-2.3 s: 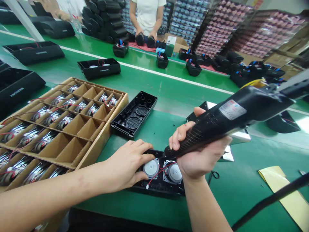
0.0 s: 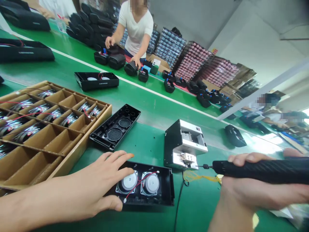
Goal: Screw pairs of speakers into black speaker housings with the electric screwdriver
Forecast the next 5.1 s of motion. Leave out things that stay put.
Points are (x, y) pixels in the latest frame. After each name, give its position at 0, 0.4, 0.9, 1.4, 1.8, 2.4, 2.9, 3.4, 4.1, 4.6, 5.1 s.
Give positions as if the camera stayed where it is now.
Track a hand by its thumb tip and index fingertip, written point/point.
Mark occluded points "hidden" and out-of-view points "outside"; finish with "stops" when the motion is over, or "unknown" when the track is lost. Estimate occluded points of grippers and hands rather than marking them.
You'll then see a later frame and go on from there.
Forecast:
black electric screwdriver: (268, 171) (249, 154) (219, 157) (177, 162) (149, 138) (147, 138) (142, 138) (133, 140) (188, 159) (267, 172) (246, 154)
left hand: (116, 202)/(131, 175) (97, 201)/(127, 176) (90, 205)/(126, 182) (91, 212)/(123, 186) (96, 207)/(123, 184) (96, 204)/(123, 185) (96, 204)/(123, 185) (97, 202)/(123, 185) (91, 210)/(123, 185) (122, 230)/(153, 193) (135, 208)/(154, 187)
right hand: outside/(283, 147) (277, 171)/(233, 140) unknown

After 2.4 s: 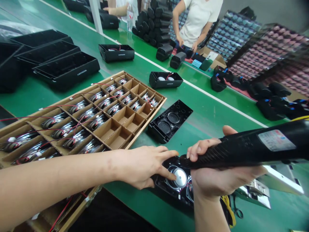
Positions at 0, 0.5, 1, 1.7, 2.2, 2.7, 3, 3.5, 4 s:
black electric screwdriver: (244, 148) (237, 146) (227, 145) outside outside outside outside outside outside
left hand: (152, 185)/(176, 181) (153, 185)/(176, 180) (153, 184)/(176, 180) (149, 188)/(176, 180) (178, 224)/(214, 207) (185, 209)/(208, 199) (179, 205)/(207, 197) (182, 206)/(206, 195) (181, 207)/(205, 195)
right hand: (282, 167)/(222, 129) (269, 162)/(216, 128) (251, 168)/(202, 133) unknown

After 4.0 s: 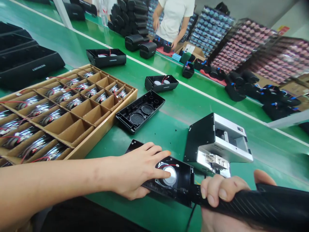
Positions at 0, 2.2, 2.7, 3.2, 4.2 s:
black electric screwdriver: (258, 206) outside hidden hidden (198, 186)
right hand: outside/(258, 173) outside unknown

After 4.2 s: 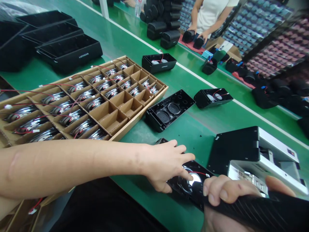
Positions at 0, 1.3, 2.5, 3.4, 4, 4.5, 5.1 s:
black electric screwdriver: (258, 211) outside outside outside (274, 213) (272, 208) (245, 207)
left hand: (171, 191)/(193, 180) (186, 202)/(181, 187) (173, 176)/(168, 179) (157, 187)/(178, 172) (158, 182)/(177, 172) (159, 184)/(177, 173) (161, 183)/(173, 174)

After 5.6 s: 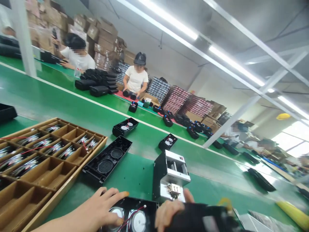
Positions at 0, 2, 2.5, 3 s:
black electric screwdriver: hidden (176, 202) (141, 190) (136, 188)
left hand: outside/(118, 226) outside/(120, 216) outside/(117, 217) outside/(114, 220)

